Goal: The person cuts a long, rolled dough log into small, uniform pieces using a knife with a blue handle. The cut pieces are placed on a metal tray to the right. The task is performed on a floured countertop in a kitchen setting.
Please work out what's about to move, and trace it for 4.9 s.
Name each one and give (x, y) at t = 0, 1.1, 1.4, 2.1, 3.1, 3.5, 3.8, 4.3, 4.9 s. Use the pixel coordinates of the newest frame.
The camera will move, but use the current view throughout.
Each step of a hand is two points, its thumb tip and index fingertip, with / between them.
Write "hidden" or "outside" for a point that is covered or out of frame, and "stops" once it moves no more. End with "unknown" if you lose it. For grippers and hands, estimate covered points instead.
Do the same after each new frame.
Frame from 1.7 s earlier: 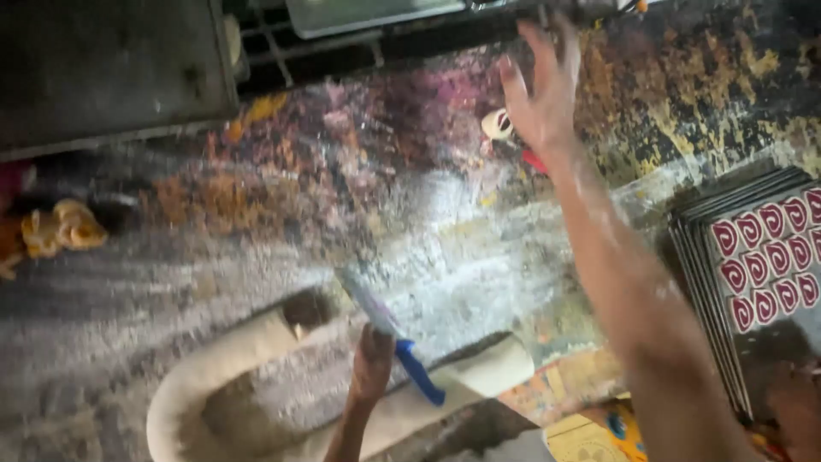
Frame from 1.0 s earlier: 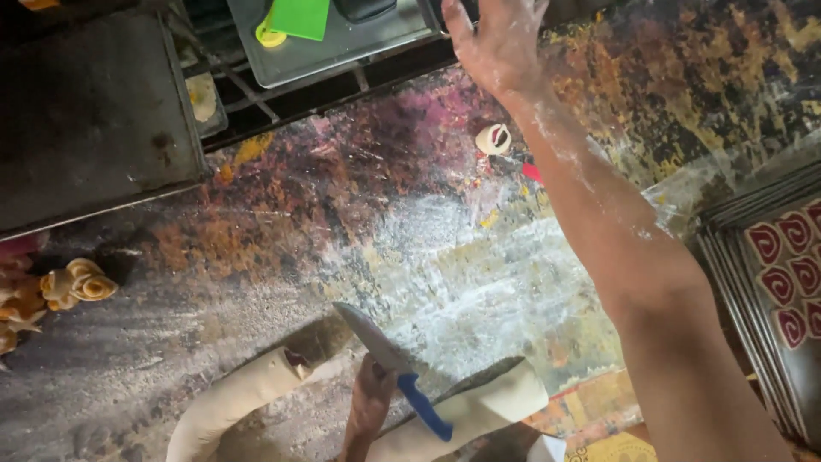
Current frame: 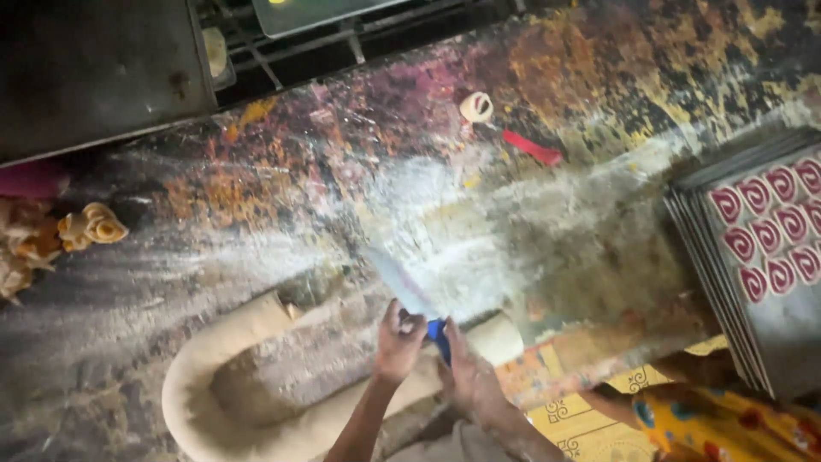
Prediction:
blue-handled knife: (418, 311) (446, 314) (539, 341) (581, 423) (566, 383) (570, 412) (543, 369) (549, 384) (576, 417)
red spiral dough slice: hidden hidden hidden hidden (549, 348) (634, 319) hidden hidden hidden
red spiral dough slice: hidden hidden hidden hidden hidden hidden hidden (565, 365) (670, 347)
left hand: (427, 324)/(419, 313) (461, 349)/(455, 326) (523, 390)/(504, 330) (539, 385)/(523, 338) (541, 375)/(528, 334) (539, 384)/(526, 343) (531, 378)/(520, 338) (538, 378)/(524, 340) (533, 385)/(518, 345)
right hand: (436, 363)/(453, 317) (464, 353)/(462, 332) (540, 377)/(545, 372) outside/(593, 461) (573, 425)/(572, 421) (578, 454)/(588, 438) (547, 411)/(556, 402) (549, 431)/(556, 411) (578, 453)/(585, 445)

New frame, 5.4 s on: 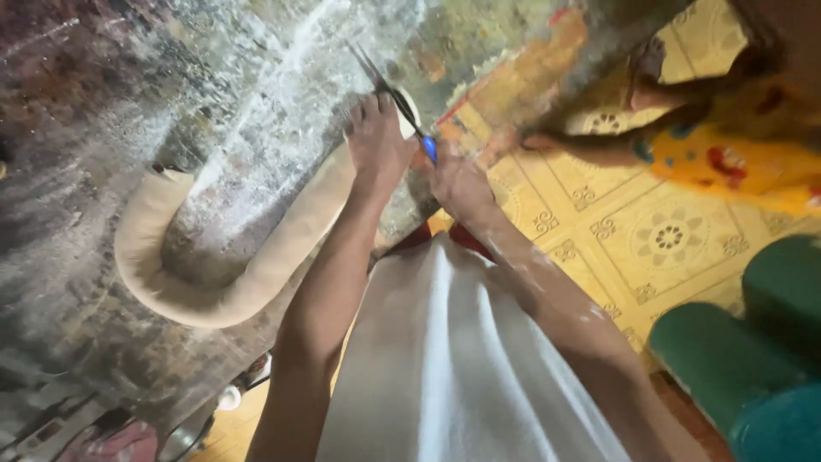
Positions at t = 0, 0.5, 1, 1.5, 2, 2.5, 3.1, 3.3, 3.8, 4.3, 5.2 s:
blue-handled knife: (409, 117) (435, 157) (418, 151) (480, 138) (408, 127) (422, 157) (424, 166) (423, 162) (402, 128) (435, 164) (427, 178)
red spiral dough slice: hidden hidden (399, 132) (490, 49) hidden hidden hidden hidden hidden hidden hidden
red spiral dough slice: hidden hidden hidden hidden hidden (402, 115) (514, 17) hidden hidden hidden hidden
red spiral dough slice: hidden hidden hidden hidden hidden hidden hidden hidden (398, 125) (506, 32) hidden
left hand: (416, 140)/(383, 101) (422, 148)/(382, 107) (408, 147)/(376, 103) (423, 146)/(383, 104) (410, 154)/(377, 113) (412, 149)/(379, 113) (411, 154)/(372, 119) (409, 150)/(371, 115) (407, 149)/(374, 115) (414, 157)/(376, 117) (408, 151)/(373, 115)
right hand: (428, 169)/(440, 160) (447, 201)/(467, 199) (440, 188)/(451, 168) (470, 185)/(481, 190) (422, 174)/(434, 167) (434, 195)/(447, 195) (439, 213)/(456, 210) (436, 207)/(454, 204) (421, 175)/(435, 173) (449, 203)/(465, 198) (440, 206)/(452, 204)

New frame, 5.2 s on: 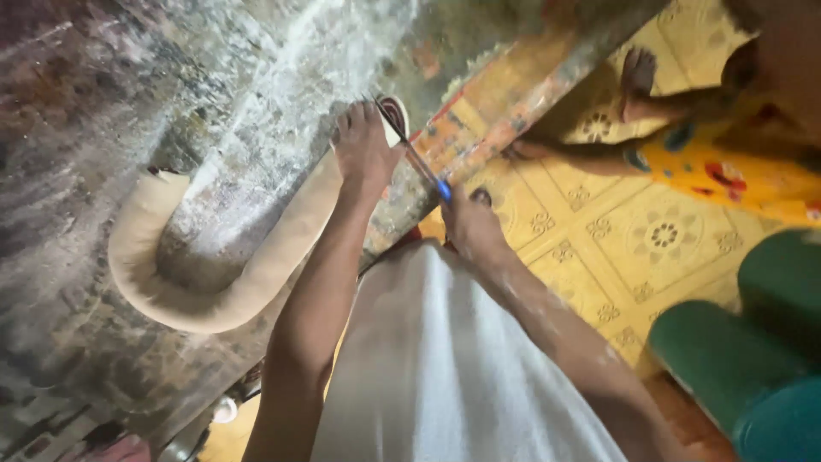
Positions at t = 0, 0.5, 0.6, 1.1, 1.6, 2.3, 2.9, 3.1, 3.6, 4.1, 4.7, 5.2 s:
blue-handled knife: (423, 164) (410, 151) (395, 127) (405, 143) (409, 156) (413, 166) (393, 148) (386, 137) (422, 172) (395, 156) (400, 167) (394, 164)
red spiral dough slice: (394, 115) (518, 17) (518, 17) hidden hidden hidden hidden hidden hidden hidden hidden hidden
red spiral dough slice: hidden hidden hidden (389, 111) (528, 21) hidden hidden hidden hidden hidden hidden hidden
red spiral dough slice: hidden hidden hidden hidden hidden (386, 118) (511, 31) hidden hidden hidden hidden hidden
red spiral dough slice: hidden hidden hidden hidden hidden hidden hidden hidden hidden hidden (380, 120) (515, 34)
left hand: (404, 138)/(368, 101) (404, 149)/(361, 110) (399, 148)/(360, 109) (400, 147)/(366, 107) (397, 151)/(362, 115) (394, 147)/(359, 108) (388, 153)/(355, 117) (385, 155)/(355, 116) (391, 154)/(358, 112) (385, 155)/(352, 115) (389, 157)/(354, 114) (369, 152)/(346, 116)
right hand: (437, 192)/(450, 190) (426, 196)/(442, 190) (416, 181)/(426, 167) (424, 187)/(434, 177) (425, 199)/(443, 192) (428, 201)/(439, 187) (407, 194)/(423, 186) (396, 178)/(412, 169) (437, 203)/(450, 199) (403, 201)/(420, 198) (419, 202)/(432, 196) (409, 203)/(426, 202)

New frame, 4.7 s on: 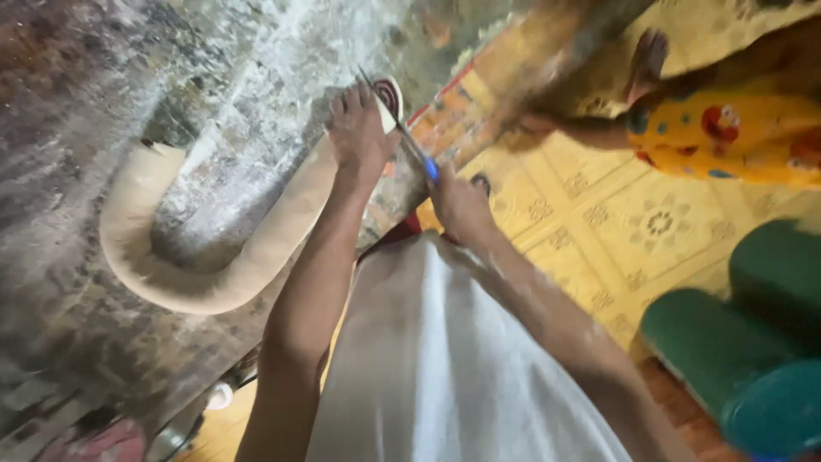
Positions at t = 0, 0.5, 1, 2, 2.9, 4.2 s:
blue-handled knife: (410, 144) (407, 138) (387, 113) (388, 106) (415, 154) (365, 173)
red spiral dough slice: (387, 98) (530, 6) stops
red spiral dough slice: hidden hidden (381, 97) hidden (506, 3) (506, 3)
left hand: (399, 133)/(364, 88) (378, 129)/(355, 90) (391, 134)/(359, 91) (393, 138)/(359, 95) (397, 143)/(364, 104) (297, 261)/(237, 232)
right hand: (430, 179)/(443, 174) (423, 178)/(439, 178) (399, 160)/(414, 156) (404, 166)/(417, 158) (424, 205)/(443, 198) (396, 216)/(401, 200)

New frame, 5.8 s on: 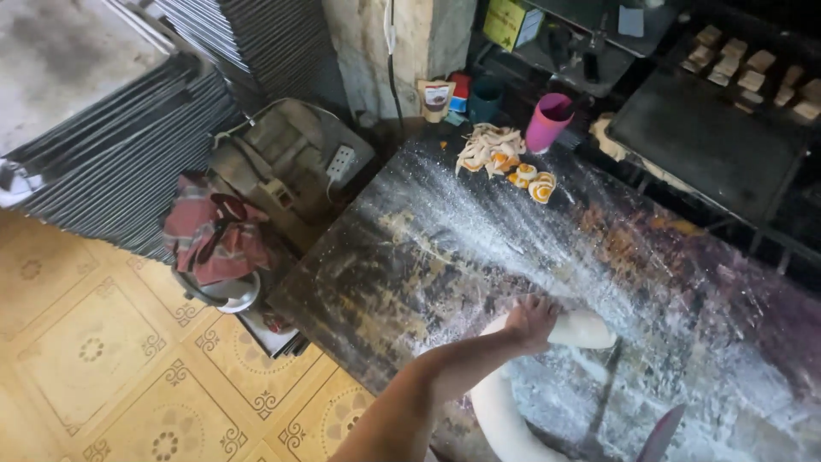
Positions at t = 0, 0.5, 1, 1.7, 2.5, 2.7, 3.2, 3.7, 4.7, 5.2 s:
long rolled dough log: (491, 398) (494, 416) (541, 449) (491, 412) (539, 437) stops
left hand: (549, 345)/(553, 307) (399, 333)/(385, 283) (408, 358)/(417, 319) outside outside outside outside outside outside outside

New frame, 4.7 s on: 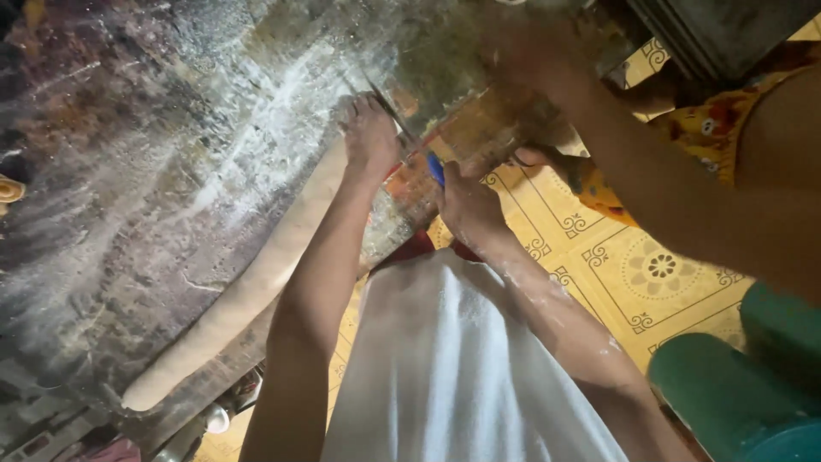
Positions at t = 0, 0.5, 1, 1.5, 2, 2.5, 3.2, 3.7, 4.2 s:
blue-handled knife: (417, 145) (412, 138) (438, 140) (387, 114) (420, 167) (400, 153) (411, 172) (398, 157) (382, 131)
red spiral dough slice: hidden (388, 108) (522, 32) hidden hidden hidden hidden hidden hidden
red spiral dough slice: hidden hidden hidden hidden (388, 110) (478, 27) hidden hidden hidden
red spiral dough slice: hidden hidden hidden hidden hidden hidden (382, 118) (463, 2) hidden
left hand: (395, 141)/(367, 96) (401, 137)/(369, 94) (402, 140)/(365, 94) (395, 142)/(361, 95) (394, 140)/(366, 101) (376, 136)/(360, 104) (384, 147)/(360, 108) (368, 140)/(353, 106) (383, 145)/(353, 105)
right hand: (434, 189)/(448, 176) (428, 176)/(446, 168) (447, 178)/(459, 180) (412, 160)/(421, 152) (433, 195)/(444, 185) (411, 191)/(426, 187) (414, 218)/(432, 193) (420, 196)/(426, 190) (395, 169)/(408, 163)

